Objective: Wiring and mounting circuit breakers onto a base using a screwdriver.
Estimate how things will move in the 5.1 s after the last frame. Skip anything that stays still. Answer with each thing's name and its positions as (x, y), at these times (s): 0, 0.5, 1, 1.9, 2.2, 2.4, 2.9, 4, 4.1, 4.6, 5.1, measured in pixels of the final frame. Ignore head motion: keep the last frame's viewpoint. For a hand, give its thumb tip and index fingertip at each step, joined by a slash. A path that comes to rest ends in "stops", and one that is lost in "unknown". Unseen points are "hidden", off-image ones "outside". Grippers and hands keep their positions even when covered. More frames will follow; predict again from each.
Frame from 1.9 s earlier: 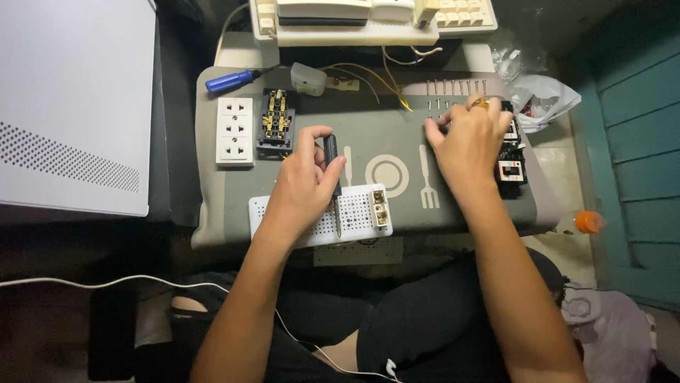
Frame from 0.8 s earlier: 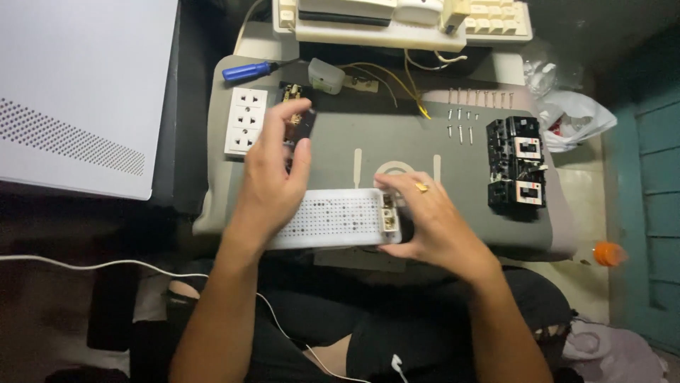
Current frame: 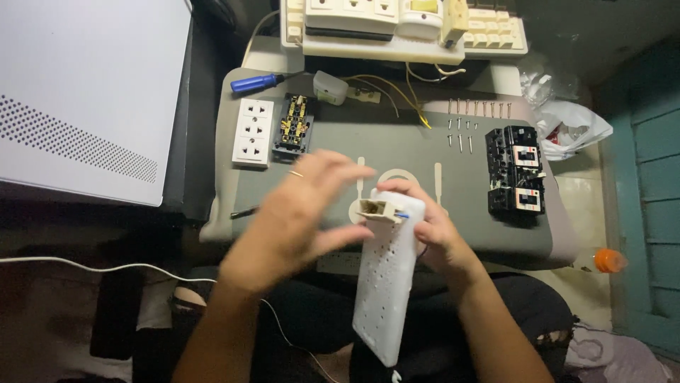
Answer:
white perforated mounting base: (387, 277) (406, 277) (443, 252) (435, 258) (446, 261) (433, 258) (407, 246) (380, 236) (381, 240) (382, 239) (389, 216)
cream fuse holder with blue wire: (378, 211) (380, 206) (253, 128) (329, 162) (339, 165) (333, 157) (332, 160) (357, 147) (359, 145) (369, 149) (379, 166)
left hand: (369, 233)/(370, 174) (382, 215)/(385, 202) (270, 135)/(248, 114) (318, 154)/(327, 133) (330, 158)/(342, 138) (322, 153)/(331, 132) (320, 155)/(328, 139) (374, 194)/(376, 158) (372, 197)/(376, 158) (385, 196)/(383, 167) (386, 211)/(391, 184)
right hand: (414, 228)/(380, 190) (441, 214)/(402, 189) (463, 177)/(418, 169) (448, 182)/(391, 170) (461, 206)/(409, 169) (435, 194)/(409, 168) (416, 206)/(406, 167) (439, 189)/(442, 165) (435, 189)/(435, 168) (435, 188)/(435, 184) (431, 217)/(425, 203)

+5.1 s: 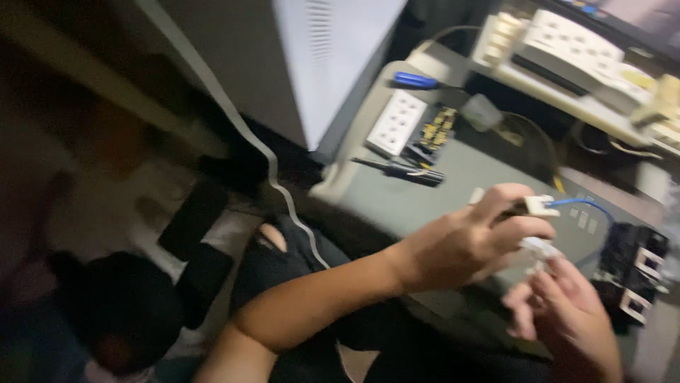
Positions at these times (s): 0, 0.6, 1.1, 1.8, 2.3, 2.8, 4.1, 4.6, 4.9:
white perforated mounting base: (508, 255) (495, 278) (501, 301) (490, 291) hidden hidden hidden hidden hidden
cream fuse holder with blue wire: (535, 206) (535, 202) (540, 213) (523, 255) (524, 304) (525, 342) (566, 259) (544, 291) (509, 296)
short white wire: hidden hidden outside (639, 273) (630, 277) (590, 318) (538, 304) (506, 271) hidden
left hand: (517, 250)/(547, 228) (524, 251)/(553, 229) (532, 273)/(549, 234) (482, 297)/(530, 291) (484, 325)/(486, 324) (496, 348)/(507, 348) (555, 256)/(576, 257) (542, 288)/(568, 289) (545, 321)/(542, 304)
right hand: (534, 275)/(529, 259) (558, 270)/(510, 261) (532, 288)/(513, 293) outside outside (632, 284)/(610, 279) (582, 265)/(559, 235) (509, 289)/(510, 236) (479, 310)/(468, 269)

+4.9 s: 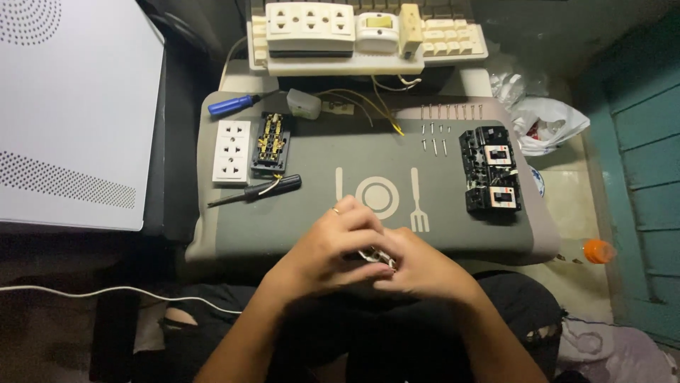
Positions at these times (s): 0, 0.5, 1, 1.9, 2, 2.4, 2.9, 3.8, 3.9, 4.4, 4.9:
cream fuse holder with blue wire: (378, 256) (377, 246) (368, 249) (403, 222) (382, 221) (407, 217) (405, 220) (404, 241) stops
short white wire: hidden hidden hidden hidden hidden (334, 298) (262, 283) (269, 268) (270, 275) (272, 277) (264, 269)
left hand: (394, 269)/(389, 254) (370, 229)/(371, 227) (292, 197)/(311, 201) (345, 216)/(354, 210) (362, 223)/(366, 216) (370, 228)/(375, 231) (370, 230)/(366, 234) (375, 246)/(375, 240) (376, 244)/(374, 239) (377, 247)/(375, 242) (372, 234)/(369, 236)
right hand: (376, 277)/(348, 249) (367, 264)/(356, 232) (364, 265)/(343, 230) (401, 226)/(380, 204) (378, 229)/(364, 203) (385, 229)/(374, 227) (382, 227)/(378, 223) (392, 260)/(397, 236) (389, 261)/(394, 236) (388, 256)/(392, 233) (375, 251)/(381, 229)

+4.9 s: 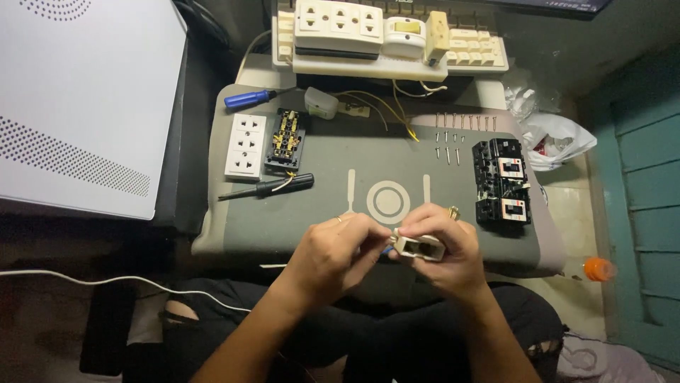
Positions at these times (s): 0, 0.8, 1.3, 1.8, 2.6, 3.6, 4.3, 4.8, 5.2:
black-handled screwdriver: (271, 188) (271, 188) (271, 188) (271, 188) (271, 188) (271, 188) (301, 182) (369, 248) (384, 249)
cream fuse holder with blue wire: (419, 248) (414, 253) (413, 237) (408, 248) (407, 260) (403, 253) (407, 241) (400, 242) (398, 240)
short white wire: (276, 266) (282, 244) (278, 251) (279, 252) hidden hidden (346, 248) (354, 237) (361, 229)
left hand: (387, 237)/(384, 239) (384, 243)/(381, 241) (380, 227)/(379, 226) (381, 233)/(381, 232) (377, 243)/(380, 241) (381, 232)/(374, 225) (333, 186)/(326, 175) (348, 275)/(326, 261) (370, 283)/(355, 269)
right hand: (389, 255)/(395, 233) (388, 254)/(396, 237) (399, 247)/(399, 220) (386, 251)/(390, 229) (411, 239)/(384, 241) (390, 222)/(374, 236) (405, 215)/(379, 216) (396, 211)/(377, 219) (392, 211)/(374, 219)

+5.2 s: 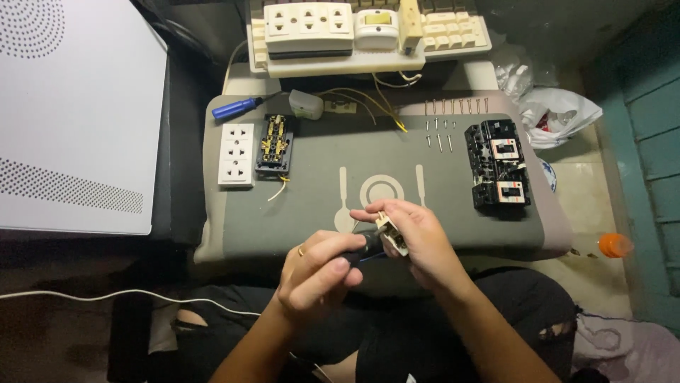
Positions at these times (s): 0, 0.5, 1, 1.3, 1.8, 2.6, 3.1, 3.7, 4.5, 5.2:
black-handled screwdriver: (362, 246) (387, 264) (395, 262) (388, 260) (377, 241) (388, 231) (390, 229) (391, 224) (395, 232) (391, 231)
cream fuse holder with blue wire: (392, 234) (397, 228) (402, 227) (399, 228) (400, 224) (402, 218) (400, 219) (416, 210) (431, 204) (428, 201)
short white wire: (354, 226) (362, 222) (363, 223) (366, 222) (368, 218) hidden hidden (376, 219) (389, 206) (387, 197)
left hand: (353, 280)/(336, 267) (384, 289)/(401, 295) (383, 296)/(385, 303) (387, 284)/(390, 248) (382, 267)/(363, 273) (381, 252)/(391, 250) (396, 247)/(386, 246) (391, 253)/(387, 236) (366, 252)/(383, 223) (384, 246)/(380, 241)
right hand: (384, 206)/(367, 215) (397, 201)/(377, 206) (404, 199)/(384, 203) (401, 199)/(381, 201) (404, 197)/(383, 196) (406, 191)/(385, 195) (403, 195)/(383, 194) (423, 182)/(400, 184) (446, 186)/(424, 179) (441, 186)/(420, 177)

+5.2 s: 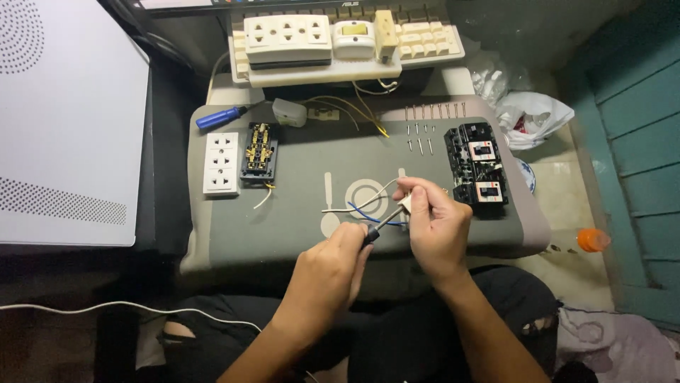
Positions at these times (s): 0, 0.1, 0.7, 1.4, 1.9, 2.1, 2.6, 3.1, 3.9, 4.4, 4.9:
black-handled screwdriver: (373, 234) (371, 233) (365, 235) (304, 198) (304, 211) stops
cream fuse holder with blue wire: (408, 203) (408, 203) (399, 203) (405, 222) (388, 248) (381, 252) (379, 249) (382, 265) (370, 259) (375, 258) (374, 264)
short white wire: (368, 201) (366, 201) (353, 204) (344, 222) (358, 235) (366, 240) hidden hidden hidden hidden hidden
left hand: (368, 249)/(363, 244) (368, 247)/(363, 238) (368, 251)/(358, 234) (302, 208)/(300, 191) (357, 232)/(364, 228) (362, 242)/(361, 239) (361, 248)/(361, 249) (357, 260)/(355, 268) (347, 247)/(345, 250) (350, 245)/(353, 247) (347, 250)/(352, 249)
right hand: (419, 188)/(400, 180) (418, 186)/(399, 181) (408, 187)/(388, 183) (398, 196)/(375, 203) (376, 220)/(362, 233) (371, 227)/(366, 226) (379, 223)/(363, 231) (382, 241)/(371, 244) (369, 224)/(353, 235) (366, 229)/(350, 246) (358, 235)/(346, 253)

